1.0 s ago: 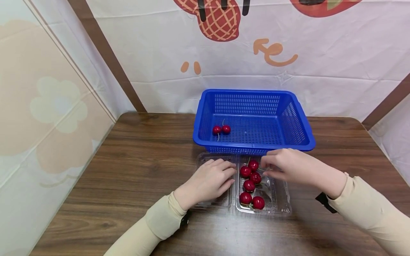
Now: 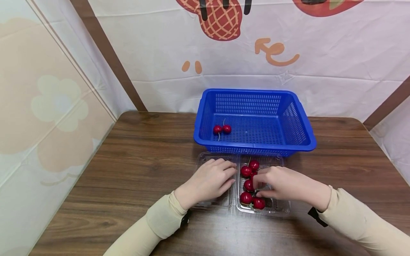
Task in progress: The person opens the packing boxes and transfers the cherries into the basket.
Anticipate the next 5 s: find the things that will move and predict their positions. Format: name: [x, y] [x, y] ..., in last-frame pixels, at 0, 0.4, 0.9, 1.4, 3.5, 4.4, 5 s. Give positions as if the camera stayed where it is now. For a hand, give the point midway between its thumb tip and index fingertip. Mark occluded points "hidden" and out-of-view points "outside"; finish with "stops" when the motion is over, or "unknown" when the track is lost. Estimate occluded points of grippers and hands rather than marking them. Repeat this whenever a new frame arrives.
red cherry with stem: [259, 203] [259, 203] [258, 203] [261, 204] [263, 194] [267, 179] [271, 168]
right hand: [248, 193] [248, 199] [247, 203] [250, 204] [251, 196] [255, 181] [259, 170]

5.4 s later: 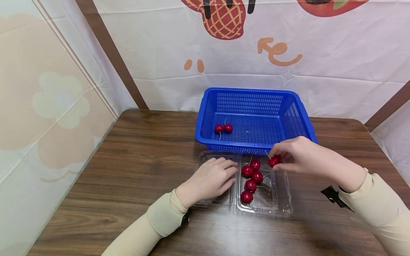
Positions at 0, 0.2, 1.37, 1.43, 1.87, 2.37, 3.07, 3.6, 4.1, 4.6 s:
red cherry with stem: [275, 161] [275, 159] [269, 142] [269, 141] [264, 135] [260, 130] [253, 125] [248, 124] [245, 123] [244, 121]
right hand: [263, 164] [263, 162] [258, 144] [257, 143] [253, 137] [249, 132] [243, 128] [238, 126] [236, 124] [234, 122]

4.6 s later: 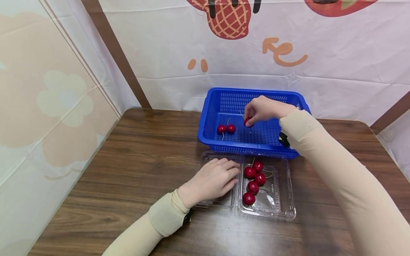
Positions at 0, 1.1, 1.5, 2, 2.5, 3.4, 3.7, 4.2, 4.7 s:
red cherry with stem: [248, 122] [243, 124] [243, 126] [243, 128] [242, 128] [239, 129] stops
right hand: [238, 123] [234, 125] [233, 126] [232, 128] [232, 129] stops

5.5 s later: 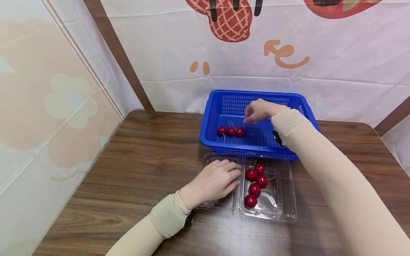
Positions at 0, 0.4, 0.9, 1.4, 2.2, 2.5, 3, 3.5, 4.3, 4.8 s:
right hand: [237, 122] [240, 121] [245, 119] [255, 120] [266, 127] [268, 132] [269, 139] [270, 149] [259, 170] [251, 181]

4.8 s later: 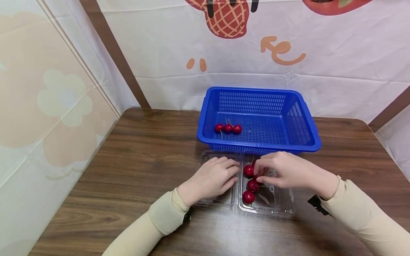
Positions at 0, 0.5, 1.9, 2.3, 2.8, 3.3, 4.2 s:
red cherry with stem: [249, 197] [249, 197] [248, 201] [249, 200] [251, 199] [253, 196] [261, 180]
right hand: [248, 178] [245, 191] [241, 202] [241, 202] [243, 200] [246, 196] [254, 181]

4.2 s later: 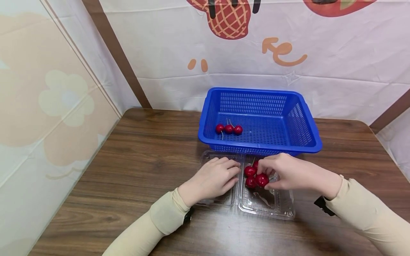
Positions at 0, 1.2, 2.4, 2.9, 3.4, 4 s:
red cherry with stem: [262, 181] [273, 158] [266, 136] [262, 131] [258, 125] [253, 122]
right hand: [255, 181] [264, 161] [258, 139] [254, 133] [250, 128] [245, 124]

